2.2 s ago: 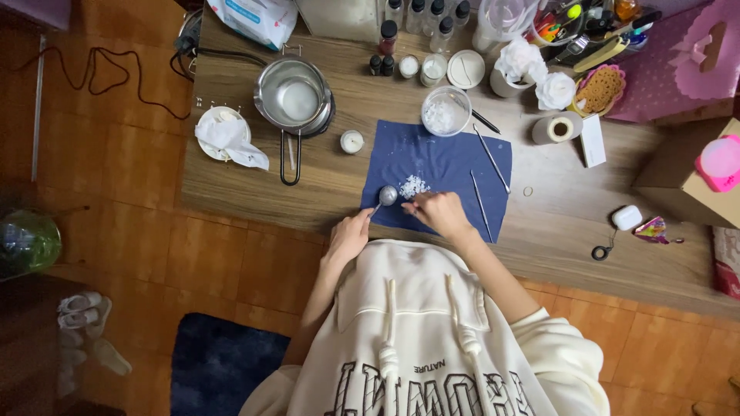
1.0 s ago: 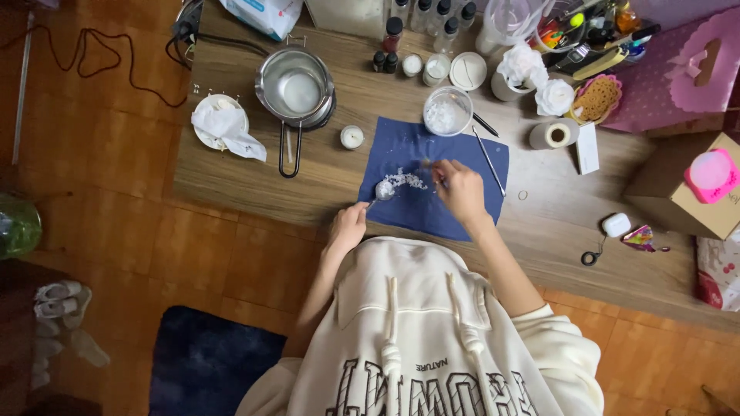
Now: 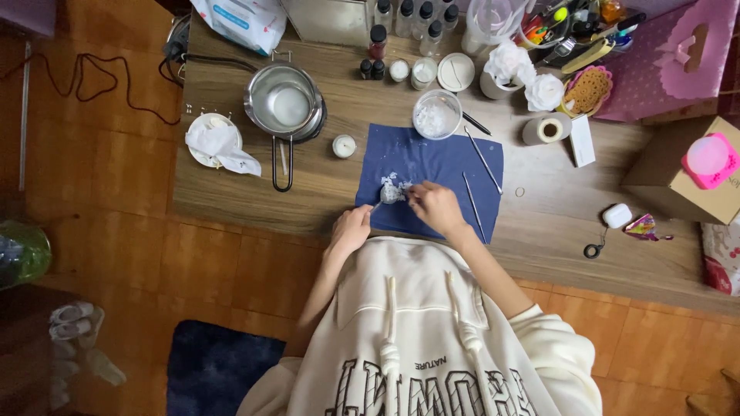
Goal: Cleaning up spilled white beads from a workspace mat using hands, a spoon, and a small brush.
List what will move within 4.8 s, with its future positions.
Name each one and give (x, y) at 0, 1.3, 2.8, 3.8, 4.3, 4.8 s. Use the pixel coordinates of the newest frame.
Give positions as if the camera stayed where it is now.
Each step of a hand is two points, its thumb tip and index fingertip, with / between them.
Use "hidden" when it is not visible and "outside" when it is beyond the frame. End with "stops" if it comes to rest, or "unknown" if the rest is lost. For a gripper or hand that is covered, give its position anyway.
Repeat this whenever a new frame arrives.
metal spoon: (380, 202) (378, 206) (375, 207) (423, 123) stops
small pink-handled brush: (410, 195) (417, 195) (397, 200) (453, 124) (443, 135) (449, 131)
pile of white beads: (393, 187) (389, 192) (383, 195) (434, 125) hidden hidden
left hand: (367, 212)/(372, 208) (366, 216)/(371, 213) (362, 218)/(368, 216) (407, 147)/(414, 129) (398, 149)/(406, 132) (402, 152)/(409, 136)
right hand: (413, 202)/(414, 196) (416, 204)/(418, 199) (397, 211)/(396, 205) (456, 147)/(457, 131) (446, 151)/(448, 138) (456, 150)/(457, 137)

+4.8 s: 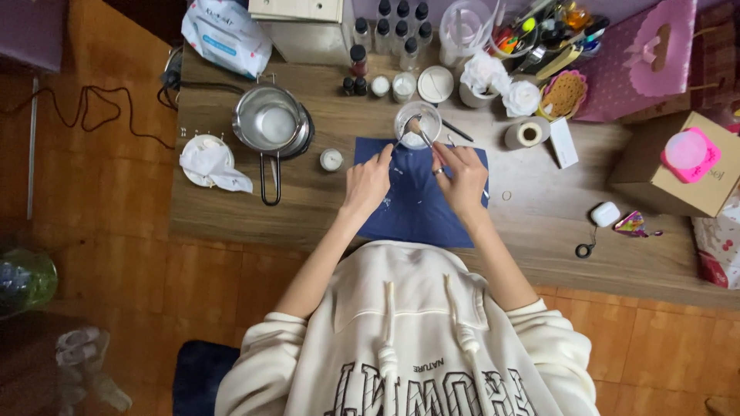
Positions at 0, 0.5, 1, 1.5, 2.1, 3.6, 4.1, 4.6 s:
metal spoon: (401, 139) (362, 164) (355, 199) (358, 203) (354, 212) (362, 222) (357, 223) (353, 230)
small pink-handled brush: (427, 141) (432, 170) (409, 189) (405, 178) (384, 187) (398, 199) (385, 212) (383, 224)
left hand: (384, 163)/(390, 148) (350, 194)/(354, 182) (346, 221)/(348, 213) (347, 225)/(350, 217) (342, 233)/(346, 227) (347, 233)/(354, 234) (343, 235)/(350, 238) (338, 243)/(345, 247)
right hand: (435, 159)/(435, 146) (435, 183)/(435, 172) (402, 194)/(406, 189) (404, 187)/(403, 183) (382, 193)/(381, 189) (394, 203)/(395, 198) (383, 215)/(382, 211) (378, 225)/(379, 222)

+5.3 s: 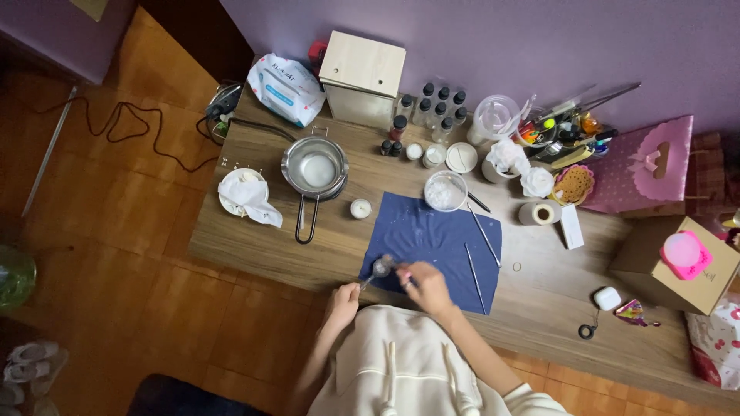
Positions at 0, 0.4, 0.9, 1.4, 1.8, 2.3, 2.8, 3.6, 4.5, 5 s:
metal spoon: (373, 276) (371, 277) (405, 247) (433, 201) (433, 201) (434, 207) (430, 208) (398, 246) stops
small pink-handled brush: (402, 273) (434, 273) (445, 245) (452, 211) (456, 210) (456, 218) (451, 214) (440, 256) stops
clear plastic cup of white flakes: (445, 192) (445, 192) (445, 192) (445, 192) (445, 192) (445, 192) (445, 192) (445, 192) (452, 204) (379, 159)
left hand: (356, 288)/(361, 290) (356, 287)/(359, 289) (388, 258)/(399, 259) (420, 214)/(420, 211) (417, 216)/(416, 213) (419, 220)/(417, 217) (416, 223)/(419, 220) (391, 262)/(392, 260) (386, 263)/(392, 260) (361, 266)/(365, 266)
right hand: (401, 275)/(401, 270) (432, 269)/(432, 268) (448, 251)/(446, 245) (459, 221)/(462, 211) (460, 218)/(462, 208) (462, 220)/(463, 211) (461, 225)/(462, 216) (454, 232)/(474, 208) (440, 228)/(463, 178) (378, 188)/(380, 141)

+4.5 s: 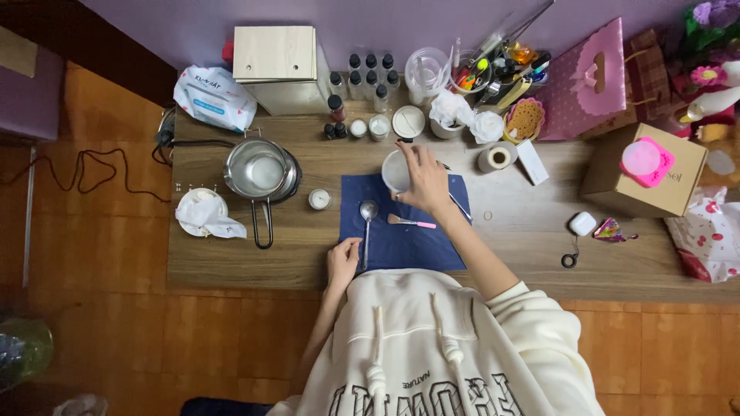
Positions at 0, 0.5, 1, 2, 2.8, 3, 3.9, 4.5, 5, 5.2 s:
clear plastic cup of white flakes: (401, 171) (317, 146) (300, 128) stops
small glass candle jar: (319, 199) (319, 199) (319, 199) (394, 229) (402, 242) (400, 242) (402, 231) (402, 233) (387, 218) (388, 219)
left hand: (355, 245)/(361, 240) (331, 254)/(336, 253) (300, 276)/(305, 272) (397, 241)/(392, 213) (399, 249)/(394, 229) (398, 252)/(395, 227) (399, 235)/(396, 215) (398, 234)/(397, 217) (386, 222)/(375, 210) (392, 226)/(378, 205)
right hand: (394, 198)/(401, 143) (323, 175)/(309, 128) (303, 157)/(285, 114) (392, 233)/(404, 202) (397, 250)/(396, 228) (397, 250)/(394, 226) (408, 239)/(405, 220) (407, 237)/(407, 223) (413, 228)/(409, 211) (413, 230)/(407, 215)

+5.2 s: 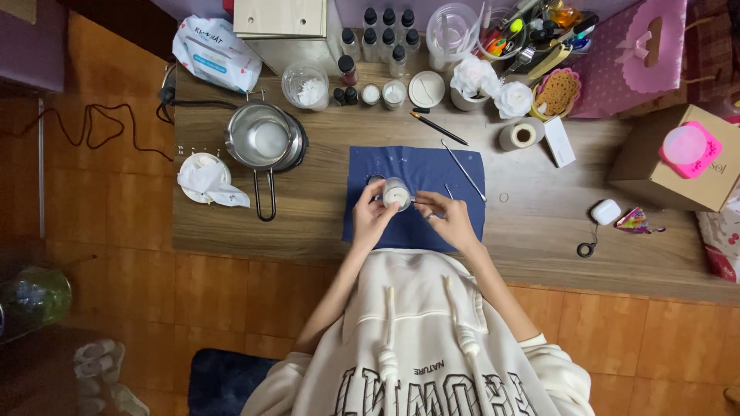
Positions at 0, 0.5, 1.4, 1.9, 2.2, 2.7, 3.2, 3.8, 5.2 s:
small glass candle jar: (395, 195) (392, 192) (419, 183) (404, 167) stops
left hand: (398, 204)/(385, 181) (391, 195)/(386, 191) (388, 201)/(388, 189) (359, 185)/(372, 181) (363, 184)/(385, 166) (330, 199)/(359, 186) (319, 214)/(329, 207) (328, 204)/(337, 199) (324, 206)/(333, 201)
right hand: (420, 209)/(416, 194) (422, 210)/(415, 200) (413, 196)/(423, 171) (390, 190)/(401, 150) (350, 214)/(339, 184) (389, 131)/(390, 129) (392, 102)/(394, 94) (433, 102)/(430, 102) (354, 118)/(390, 93)

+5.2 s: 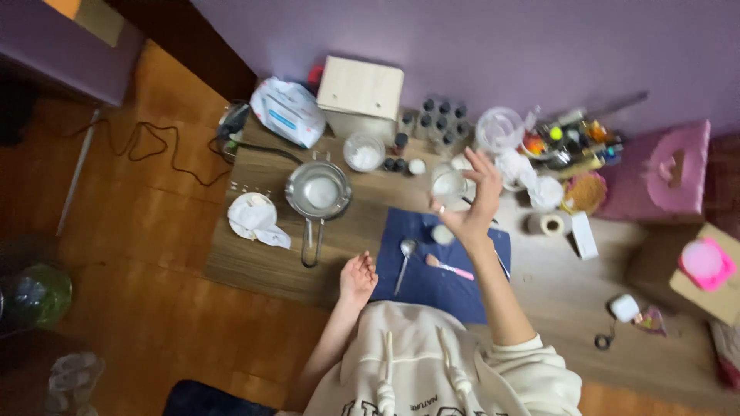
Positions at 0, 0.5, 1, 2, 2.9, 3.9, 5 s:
clear glass jar with white contents: (449, 185) hidden hidden (447, 175) (438, 172) stops
left hand: (359, 256)/(367, 253) (378, 259)/(387, 257) (381, 257)/(390, 255) (359, 267)/(365, 263) (372, 270)/(377, 240) (399, 293)/(394, 264) (389, 293)/(384, 265)
right hand: (426, 195)/(462, 181) (592, 311)/(603, 321) (527, 275)/(555, 278) (446, 188)/(461, 168) (383, 277)/(378, 244) (414, 296)/(419, 271) (431, 307)/(442, 280)

